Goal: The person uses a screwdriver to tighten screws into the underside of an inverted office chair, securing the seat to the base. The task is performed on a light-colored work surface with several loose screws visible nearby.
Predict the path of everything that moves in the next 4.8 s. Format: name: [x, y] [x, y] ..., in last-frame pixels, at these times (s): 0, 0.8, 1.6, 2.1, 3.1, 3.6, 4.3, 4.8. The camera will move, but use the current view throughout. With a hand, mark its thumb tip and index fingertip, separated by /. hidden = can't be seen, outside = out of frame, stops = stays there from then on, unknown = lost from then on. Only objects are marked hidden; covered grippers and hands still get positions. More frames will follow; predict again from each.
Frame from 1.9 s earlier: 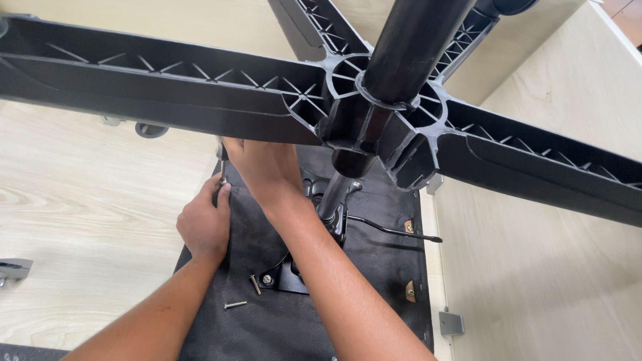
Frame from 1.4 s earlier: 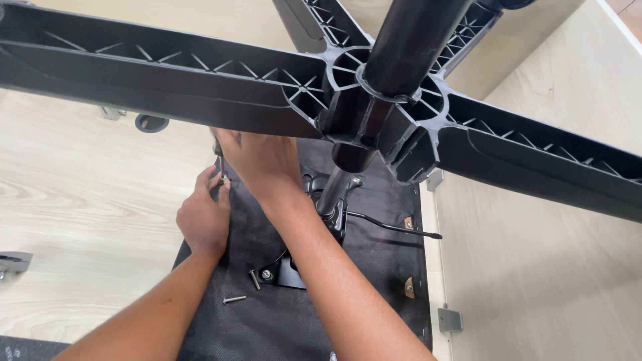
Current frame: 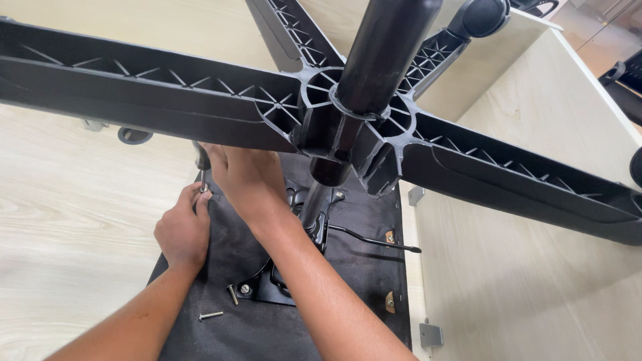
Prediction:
right hand: [203, 139]/[209, 135] [196, 140]/[209, 143] [203, 145]/[212, 148] [209, 162]/[205, 146] [208, 144]/[213, 155] [211, 143]/[217, 155] [195, 147]/[204, 143] [192, 144]/[196, 138]

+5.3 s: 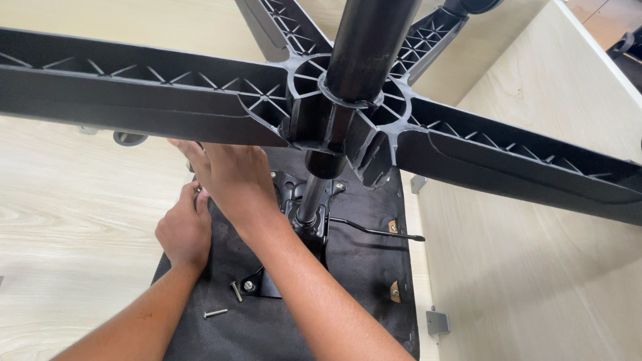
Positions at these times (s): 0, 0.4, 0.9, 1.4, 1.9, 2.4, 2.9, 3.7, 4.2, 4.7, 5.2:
black-handled screwdriver: [191, 164] [191, 165] [191, 163] [191, 161] [192, 164] [193, 162] [194, 164] [196, 162] [202, 154] [193, 163] [198, 165]
right hand: [177, 142]/[186, 137] [185, 141]/[194, 142] [183, 140]/[198, 144] [189, 143]/[201, 159] [191, 143]/[199, 145] [193, 140]/[200, 150] [190, 145]/[202, 162] [195, 142]/[197, 143] [183, 146]/[195, 157] [188, 142]/[196, 151] [190, 140]/[205, 145]

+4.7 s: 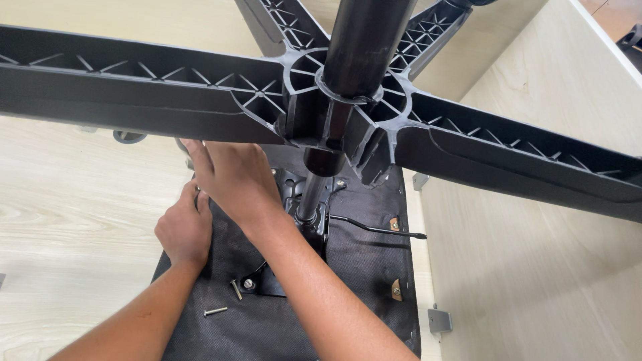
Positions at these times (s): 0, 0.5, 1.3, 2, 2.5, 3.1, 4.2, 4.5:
right hand: [184, 140]/[193, 149] [186, 138]/[202, 143] [183, 140]/[196, 142] [192, 138]/[201, 148] [186, 142]/[199, 136] [191, 145]/[206, 151] [177, 139]/[193, 141] [176, 143]/[191, 138]

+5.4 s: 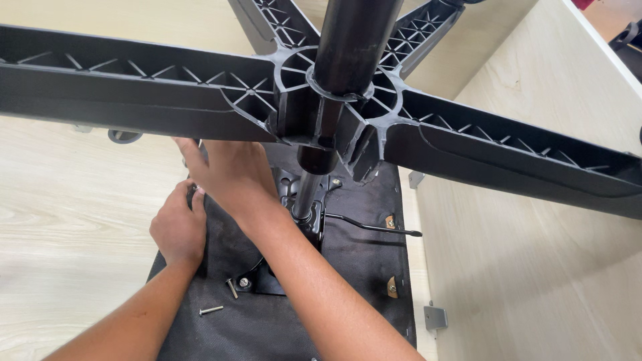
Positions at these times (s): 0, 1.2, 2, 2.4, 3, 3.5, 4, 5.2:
right hand: [178, 137]/[188, 137] [189, 139]/[195, 157] [184, 140]/[198, 157] [176, 143]/[200, 159] [180, 142]/[195, 161] [177, 138]/[193, 151] [177, 141]/[194, 148] [178, 138]/[188, 146]

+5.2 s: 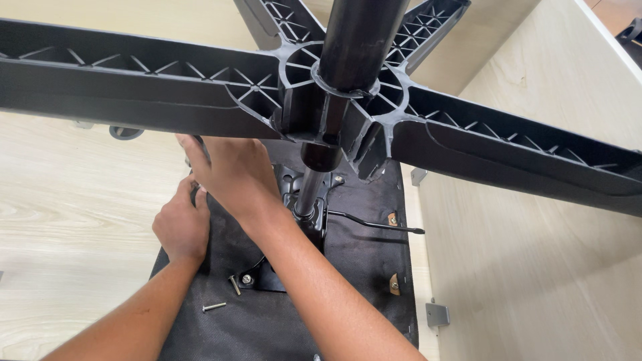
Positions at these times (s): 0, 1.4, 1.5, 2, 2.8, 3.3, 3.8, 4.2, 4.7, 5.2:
right hand: [179, 136]/[189, 143] [188, 136]/[203, 166] [187, 138]/[206, 169] [183, 144]/[196, 159] [174, 147]/[192, 152] [177, 139]/[200, 159] [185, 135]/[193, 163] [180, 137]/[198, 157] [185, 139]/[198, 164] [178, 149]/[197, 152]

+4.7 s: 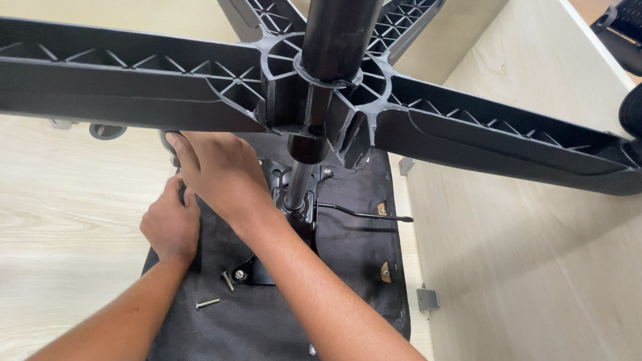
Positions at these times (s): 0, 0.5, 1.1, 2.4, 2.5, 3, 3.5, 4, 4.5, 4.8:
right hand: [170, 135]/[185, 161] [164, 145]/[184, 148] [176, 145]/[184, 133] [161, 137]/[171, 139] [161, 142]/[180, 158] [165, 146]/[187, 162] [168, 143]/[178, 143] [159, 148]/[166, 133] [161, 147]/[180, 144] [171, 146]/[180, 131]

